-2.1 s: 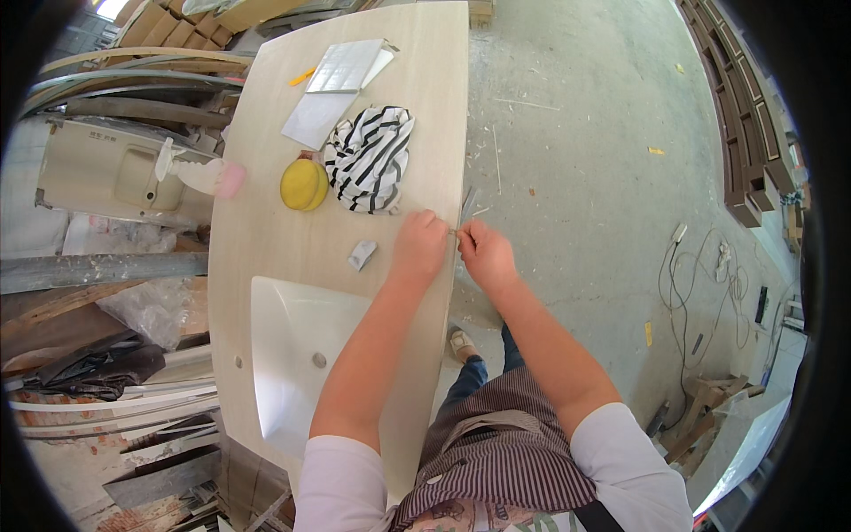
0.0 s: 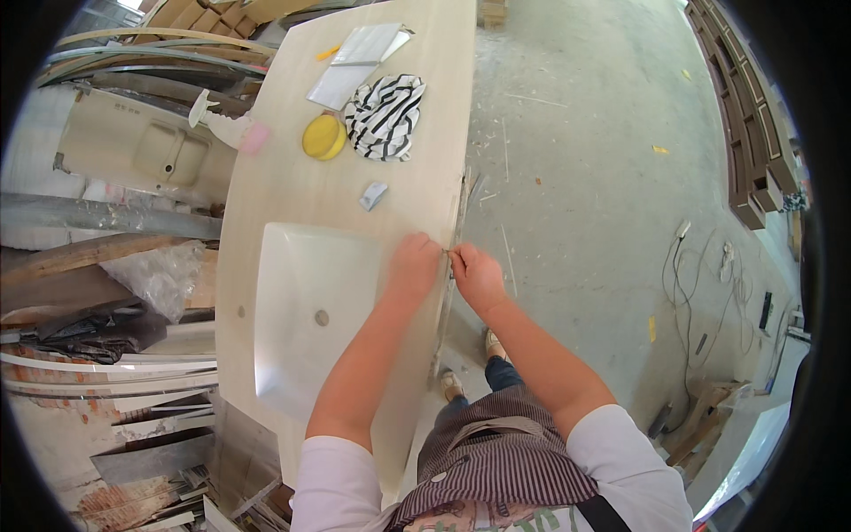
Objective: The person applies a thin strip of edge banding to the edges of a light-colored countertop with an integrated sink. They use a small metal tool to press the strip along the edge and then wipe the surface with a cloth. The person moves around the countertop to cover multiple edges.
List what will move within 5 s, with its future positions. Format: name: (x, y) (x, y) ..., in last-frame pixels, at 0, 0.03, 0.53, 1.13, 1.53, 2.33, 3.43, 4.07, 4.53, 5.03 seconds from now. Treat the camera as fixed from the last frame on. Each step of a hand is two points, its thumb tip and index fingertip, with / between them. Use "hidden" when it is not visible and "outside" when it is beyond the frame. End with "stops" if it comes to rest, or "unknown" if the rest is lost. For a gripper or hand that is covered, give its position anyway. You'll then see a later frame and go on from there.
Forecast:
small metal blade: (447, 251) (446, 252) (444, 277) (438, 309) (435, 331) (430, 371) (415, 404) (414, 415) (412, 425) (406, 445)
left hand: (430, 251)/(433, 254) (430, 254)/(432, 256) (430, 279)/(430, 280) (429, 312)/(425, 316) (425, 335)/(421, 339) (418, 376)/(415, 379) (405, 409)/(403, 413) (402, 413)/(401, 416) (401, 424)/(400, 427) (395, 444)/(395, 445)
right hand: (453, 254)/(457, 257) (452, 256)/(456, 259) (451, 278)/(454, 278) (446, 311)/(449, 310) (443, 331)/(446, 331) (437, 372)/(440, 372) (421, 407)/(426, 405) (419, 418)/(425, 417) (417, 428)/(422, 427) (411, 449)/(415, 447)

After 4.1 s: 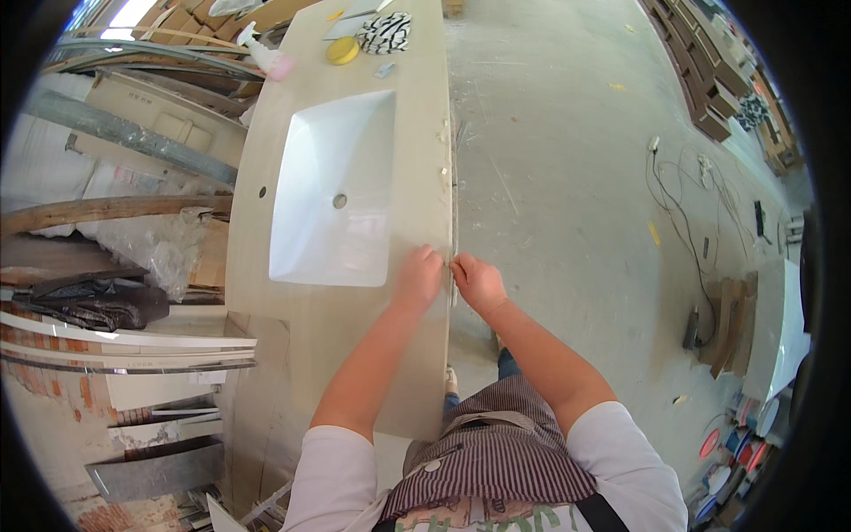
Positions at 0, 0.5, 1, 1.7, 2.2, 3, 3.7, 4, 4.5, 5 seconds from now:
small metal blade: (448, 265) (448, 279) (445, 313) (446, 326) (443, 362) (440, 409) (566, 423) (569, 403) (619, 323) (613, 252)
left hand: (435, 267)/(435, 269) (436, 279)/(435, 282) (433, 314)/(432, 315) (434, 327)/(433, 327) (433, 364)/(433, 363) (427, 416)/(430, 413) (449, 404)/(426, 369) (457, 330)/(428, 297) (445, 297)/(411, 269) (453, 211)/(416, 182)
right hand: (455, 265)/(460, 268) (454, 282)/(459, 285) (451, 317)/(455, 318) (453, 329)/(457, 329) (449, 366)/(454, 366) (444, 415)/(448, 414) (569, 430)/(564, 435) (576, 411)/(573, 414) (627, 329)/(624, 334) (622, 254)/(620, 261)

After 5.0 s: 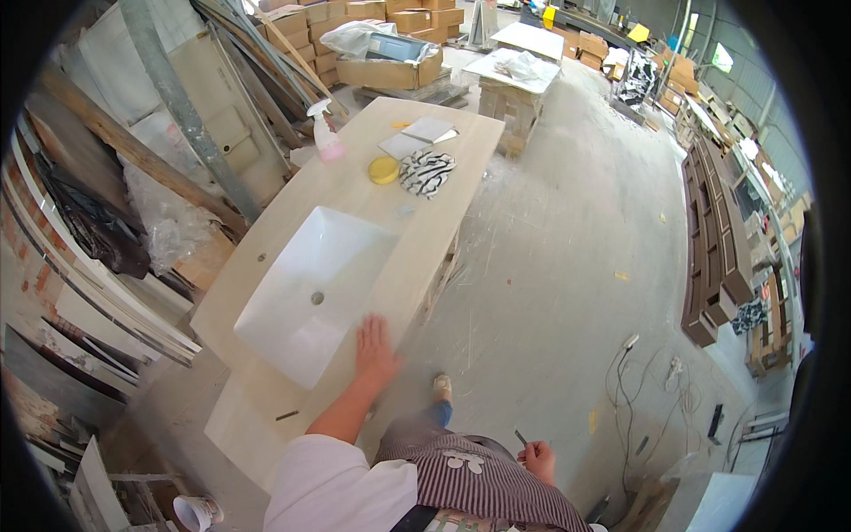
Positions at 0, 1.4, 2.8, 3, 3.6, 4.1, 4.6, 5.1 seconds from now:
small metal blade: (523, 439) (561, 260) (449, 357) (440, 358) (384, 401) (332, 450) (306, 495) (299, 487)
left hand: (399, 354)/(380, 318) (463, 315)/(451, 321) (503, 431)/(504, 438) (442, 420)/(442, 425) (394, 396)/(391, 400) (383, 459)/(393, 458) (333, 488)/(331, 490) (302, 484)/(305, 480)
right hand: (529, 444)/(526, 448) (568, 260)/(570, 264) (458, 342)/(451, 343) (441, 344)/(433, 347) (386, 399)/(381, 400) (324, 450)/(320, 444) (297, 496)/(294, 493) (294, 496)/(290, 490)

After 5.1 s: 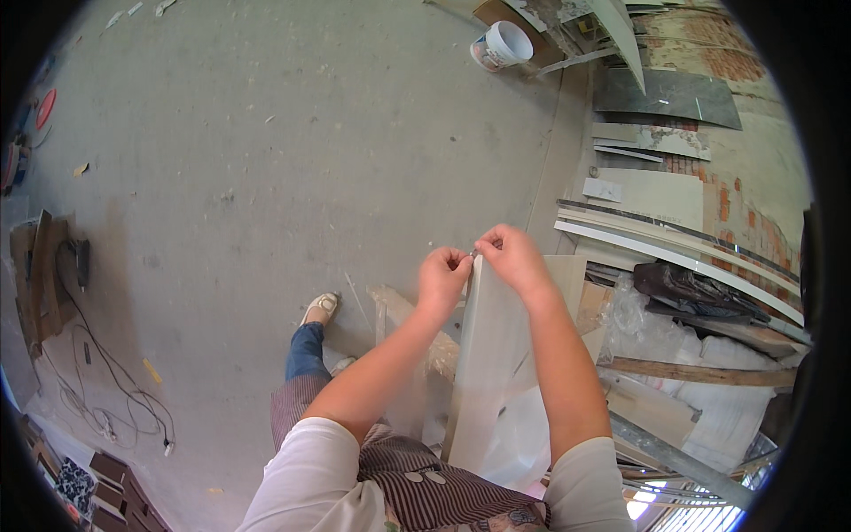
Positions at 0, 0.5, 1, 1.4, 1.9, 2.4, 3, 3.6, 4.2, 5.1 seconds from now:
small metal blade: (473, 253) (477, 251) (478, 255) (477, 276) (470, 317) (465, 356) (460, 381) (463, 370) (461, 388) (443, 455)
thin pale edge strip: hidden hidden (477, 252) (475, 263) (461, 279) (437, 305) (404, 353) (414, 341) hidden hidden
left hand: (470, 258)/(465, 260) (471, 257)/(466, 258) (468, 260)/(466, 258) (468, 280)/(466, 276) (462, 318)/(459, 316) (455, 355)/(454, 353) (450, 379)/(451, 377) (455, 372)/(452, 372) (453, 385)/(452, 385) (435, 452)/(435, 452)
right hand: (480, 243)/(485, 245) (485, 242)/(489, 244) (489, 257)/(494, 257) (486, 280)/(491, 277) (478, 321)/(483, 322) (470, 360)/(474, 361) (466, 387)/(470, 388) (470, 376)/(475, 378) (467, 394)/(472, 396) (448, 461)/(452, 461)

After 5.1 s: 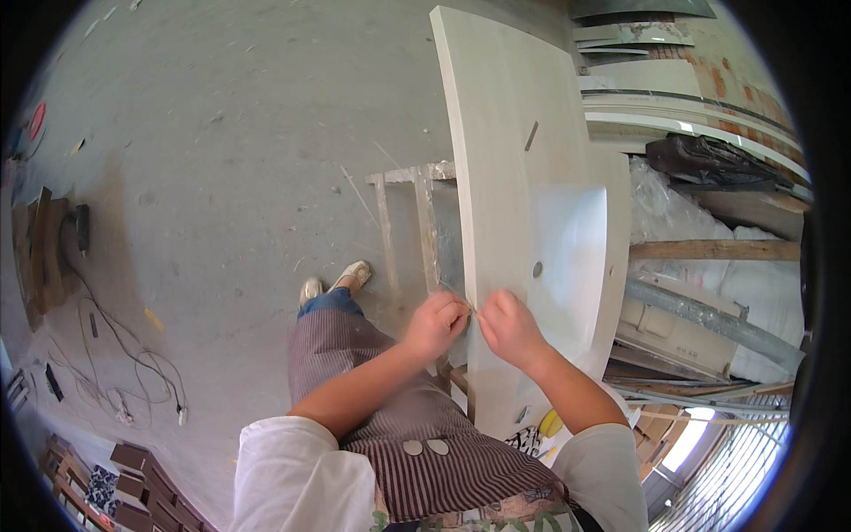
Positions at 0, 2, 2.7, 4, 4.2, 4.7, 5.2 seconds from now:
small metal blade: (473, 311) (472, 445) (477, 460) hidden hidden hidden hidden
folded blue-gray sandpaper: (521, 414) (521, 414) (521, 414) (510, 391) (511, 385) (462, 365) (421, 282)
left hand: (463, 312)/(462, 309) (464, 443)/(463, 440) (425, 437)/(423, 430) (253, 429)/(248, 432) (253, 405)/(251, 412) (323, 344)/(319, 337) (408, 260)/(415, 261)
right hand: (482, 317)/(487, 315) (477, 453)/(481, 454) (479, 470)/(480, 467) (498, 383)/(517, 373) (498, 375)/(514, 368) (461, 357)/(460, 349) (471, 301)/(467, 297)

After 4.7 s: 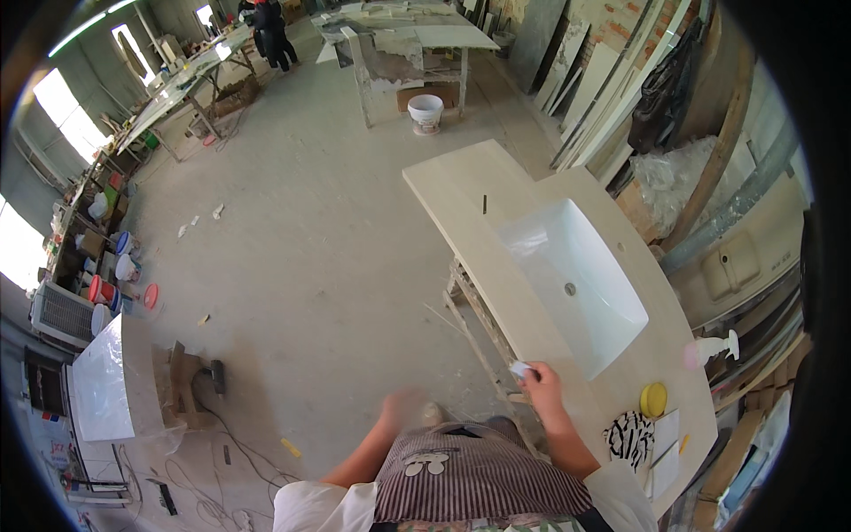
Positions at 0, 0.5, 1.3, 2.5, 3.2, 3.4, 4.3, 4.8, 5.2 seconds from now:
folded blue-gray sandpaper: (520, 370) (451, 311) (454, 264) (461, 270) (447, 244) (443, 239) (489, 318) (471, 276) (534, 392)
left hand: (420, 396)/(418, 396) (448, 310)/(454, 310) (463, 268)/(459, 275) (471, 271)/(464, 279) (456, 240)/(444, 256) (449, 239)/(445, 254) (500, 319)/(492, 331) (475, 267)/(469, 289) (543, 377)/(529, 392)
right hand: (526, 372)/(524, 368) (501, 319)/(500, 320) (525, 318)/(524, 314) (529, 320)/(528, 317) (528, 319)/(527, 315) (528, 318)/(527, 314) (527, 316)/(528, 313) (564, 383)/(564, 383) (588, 437)/(587, 437)

